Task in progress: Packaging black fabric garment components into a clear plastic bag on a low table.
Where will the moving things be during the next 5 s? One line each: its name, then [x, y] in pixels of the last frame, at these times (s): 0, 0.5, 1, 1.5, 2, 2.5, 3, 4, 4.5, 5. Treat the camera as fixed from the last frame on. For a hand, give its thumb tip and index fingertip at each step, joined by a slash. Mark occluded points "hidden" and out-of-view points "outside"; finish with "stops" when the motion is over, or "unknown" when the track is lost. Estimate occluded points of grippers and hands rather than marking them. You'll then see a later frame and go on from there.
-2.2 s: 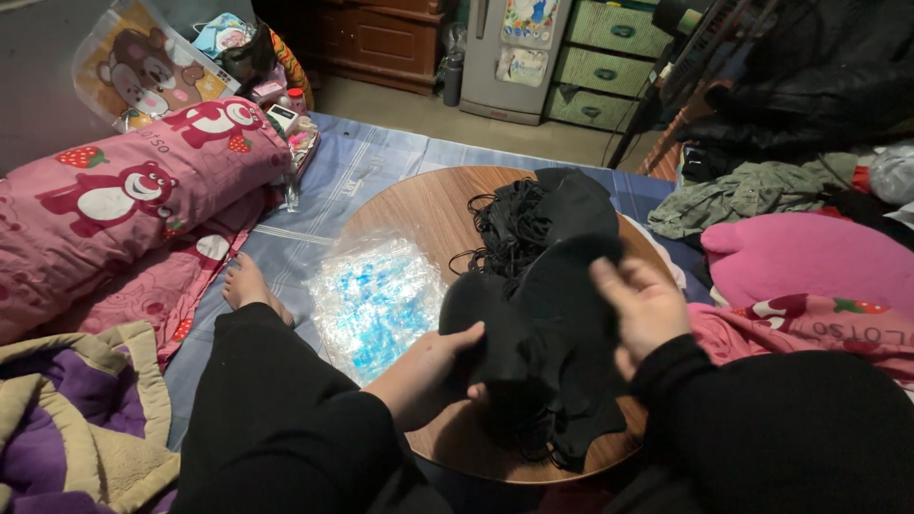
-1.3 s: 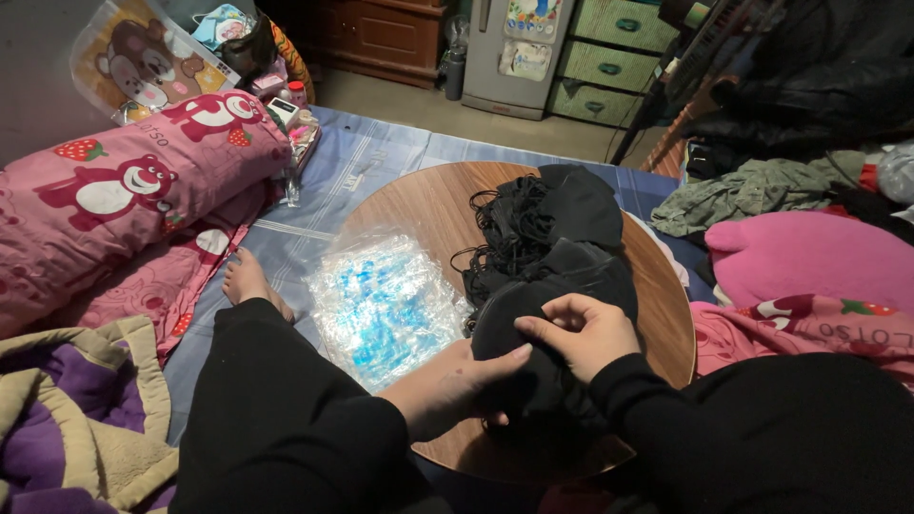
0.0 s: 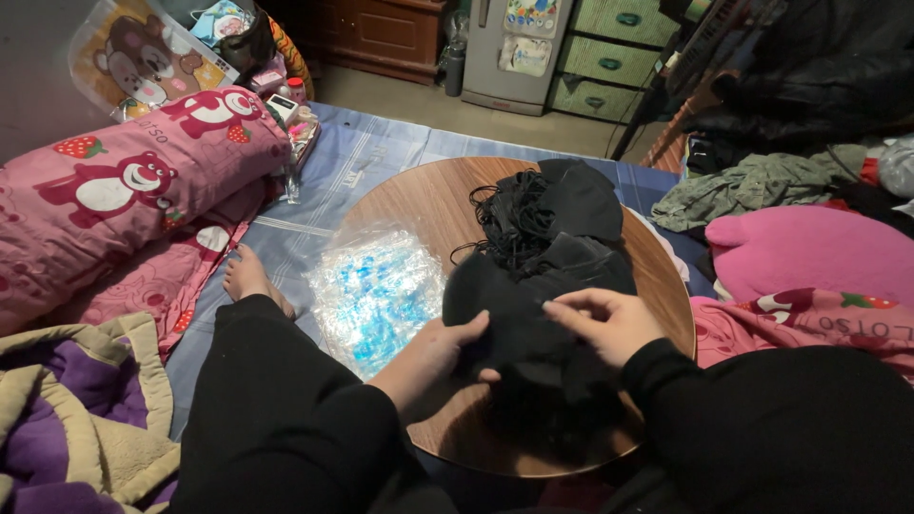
stack of black fabric masks: [493, 317] [456, 303] [469, 303] [470, 306] [474, 312] [486, 324] [504, 342] [513, 337] [490, 308] [495, 314]
black fabric mask: hidden [545, 353] [549, 342] [564, 308] [579, 277] [535, 340] [519, 339] hidden hidden hidden
left hand: [485, 314]/[503, 331] [464, 296]/[461, 311] [473, 301]/[465, 315] [462, 308]/[480, 326] [468, 313]/[488, 331] [500, 314]/[515, 359] [513, 320]/[525, 354] [514, 331]/[522, 358] [485, 288]/[489, 315] [498, 302]/[499, 333]
right hand: [554, 313]/[557, 311] [553, 359]/[582, 332] [558, 351]/[582, 345] [609, 300]/[616, 297] [625, 263]/[613, 262] [546, 325]/[541, 276] [532, 322]/[533, 292] [530, 321]/[532, 306] [549, 305]/[556, 301] [530, 347]/[531, 293]

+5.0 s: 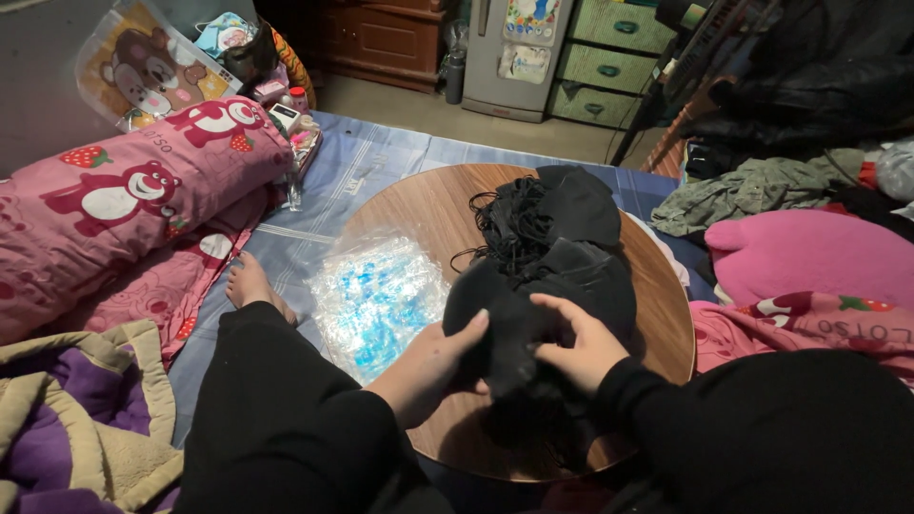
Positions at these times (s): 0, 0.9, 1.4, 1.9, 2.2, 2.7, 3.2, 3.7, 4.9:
stack of black fabric masks: [493, 321] [455, 301] [465, 311] [465, 314] [469, 316] [483, 333] [496, 354] [507, 353] [509, 347]
black fabric mask: hidden [539, 348] [548, 350] [564, 313] [573, 281] [563, 302] [524, 354] [519, 346] hidden
left hand: [496, 310]/[497, 340] [445, 296]/[469, 317] [457, 303]/[478, 326] [460, 302]/[475, 327] [472, 303]/[466, 326] [487, 324]/[486, 351] [472, 301]/[516, 346] [516, 355]/[521, 373] [515, 341]/[520, 363]
right hand: [529, 354]/[529, 299] [544, 361]/[569, 324] [551, 340]/[567, 341] [608, 297]/[617, 298] [615, 279]/[618, 277] [578, 288]/[568, 274] [531, 325]/[537, 321] [528, 324]/[541, 312] [521, 330]/[523, 307]

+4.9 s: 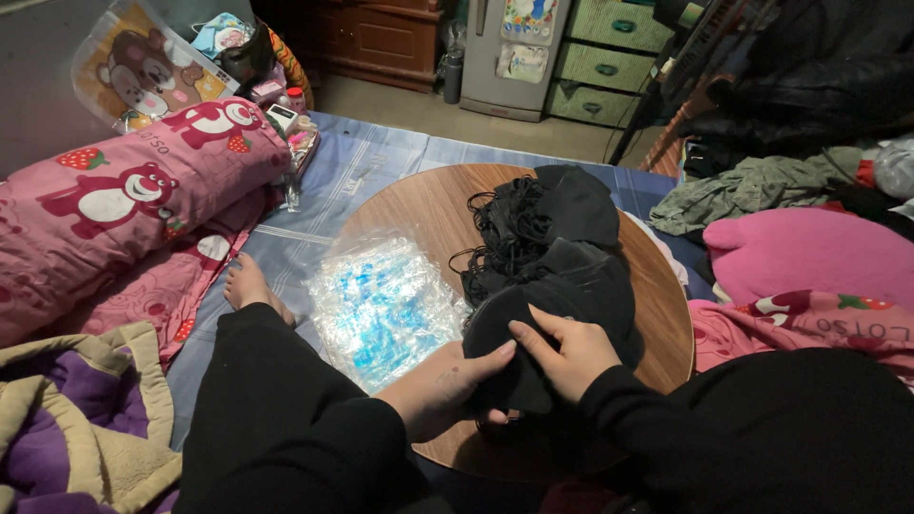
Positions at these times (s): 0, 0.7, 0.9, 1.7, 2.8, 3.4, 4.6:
stack of black fabric masks: [508, 350] [437, 295] [433, 298] [446, 306] [442, 297] [485, 329] [502, 341]
black fabric mask: hidden [534, 359] [530, 359] [534, 362] [589, 287] [523, 351] hidden
left hand: [514, 344]/[519, 366] [443, 281]/[440, 305] [438, 282]/[435, 306] [450, 294]/[444, 316] [442, 283]/[441, 307] [476, 305]/[509, 361] [505, 342]/[508, 361]
right hand: [520, 332]/[522, 309] [554, 338]/[568, 333] [546, 366]/[571, 340] [540, 374]/[559, 346] [634, 272]/[641, 272] [531, 316]/[533, 297] [525, 323]/[524, 301]

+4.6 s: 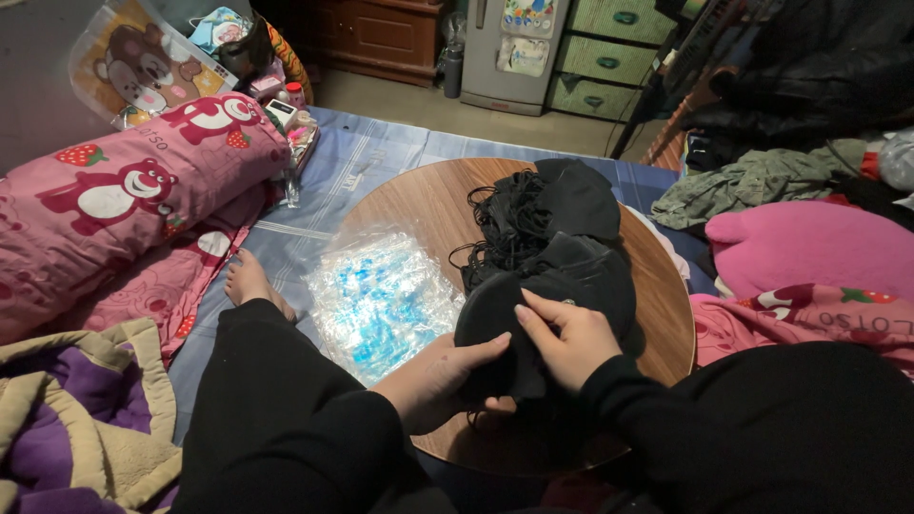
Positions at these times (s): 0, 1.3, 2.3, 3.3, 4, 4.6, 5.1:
stack of black fabric masks: [503, 336] [479, 322] [476, 325] [469, 321] [492, 332] [500, 328] [501, 333]
black fabric mask: hidden [556, 320] [547, 316] [510, 321] [505, 329] hidden hidden
left hand: [506, 336]/[509, 355] [480, 324]/[490, 345] [479, 324]/[490, 350] [474, 316]/[495, 344] [488, 310]/[506, 351] [498, 332]/[507, 354] [503, 339]/[509, 356]
right hand: [526, 317]/[526, 296] [567, 336]/[595, 301] [574, 317]/[591, 317] [538, 303]/[530, 259] [522, 308]/[529, 281] [526, 308]/[526, 297] [516, 319]/[513, 306]

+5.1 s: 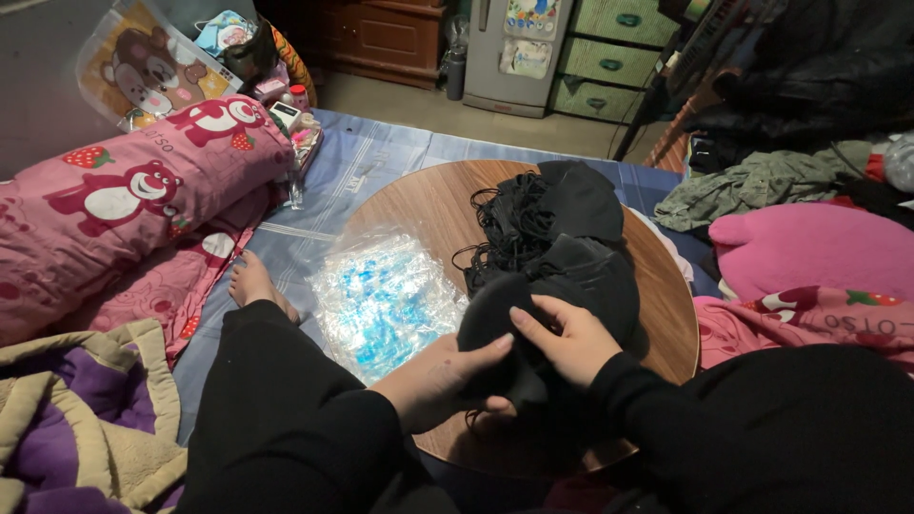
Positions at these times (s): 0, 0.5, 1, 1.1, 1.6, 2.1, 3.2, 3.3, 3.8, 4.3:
stack of black fabric masks: [504, 336] [533, 332] [527, 334] [528, 334] [528, 336] [530, 339] [522, 340] [522, 340] [514, 357] [517, 384]
clear plastic bag with blue print: [387, 301] [390, 299] [384, 298] [384, 298] [386, 301] [390, 304] [487, 292] [485, 297] [465, 322] [459, 336]
left hand: [506, 342]/[513, 359] [416, 325]/[408, 315] [415, 359]/[380, 338] [421, 368]/[380, 337] [408, 364]/[392, 339] [418, 357]/[407, 360] [470, 363]/[478, 329] [439, 342]/[454, 313] [422, 312]/[409, 295] [420, 284]/[415, 281]
right hand: [519, 322]/[516, 309] [557, 298]/[565, 297] [552, 300]/[559, 301] [551, 301]/[558, 302] [552, 304]/[558, 306] [551, 308]/[559, 309] [538, 311]/[534, 316] [541, 307]/[537, 307] [540, 332]/[533, 326] [522, 356]/[522, 351]

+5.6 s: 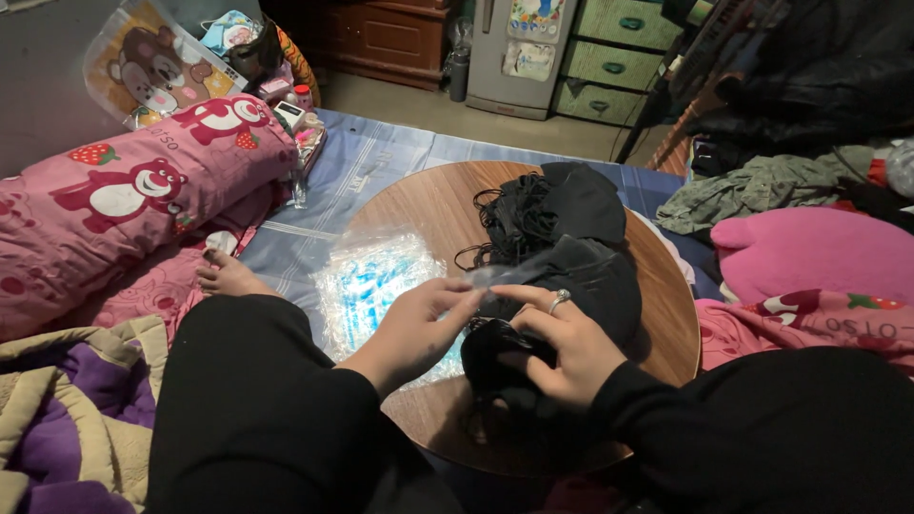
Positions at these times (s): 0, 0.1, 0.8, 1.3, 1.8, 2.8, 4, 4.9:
stack of black fabric masks: [507, 364] [507, 365] [513, 367] [523, 354] [524, 347] [519, 299] [514, 354] [520, 301]
clear plastic bag with blue print: [500, 283] [503, 281] [515, 306] [505, 297] [496, 297] [533, 294] [536, 359] [532, 287]
left hand: [480, 296]/[486, 304] [484, 298]/[490, 309] [499, 295]/[511, 295] [502, 307]/[522, 294] [515, 318]/[533, 297] [580, 373]/[594, 364] [504, 317]/[494, 317] [477, 264]/[483, 286]
right hand: [526, 358]/[512, 341] [527, 360]/[514, 344] [514, 333]/[517, 334] [539, 302]/[530, 303] [548, 313]/[546, 319] [574, 306]/[561, 303] [520, 334]/[531, 327] [556, 305]/[561, 297]

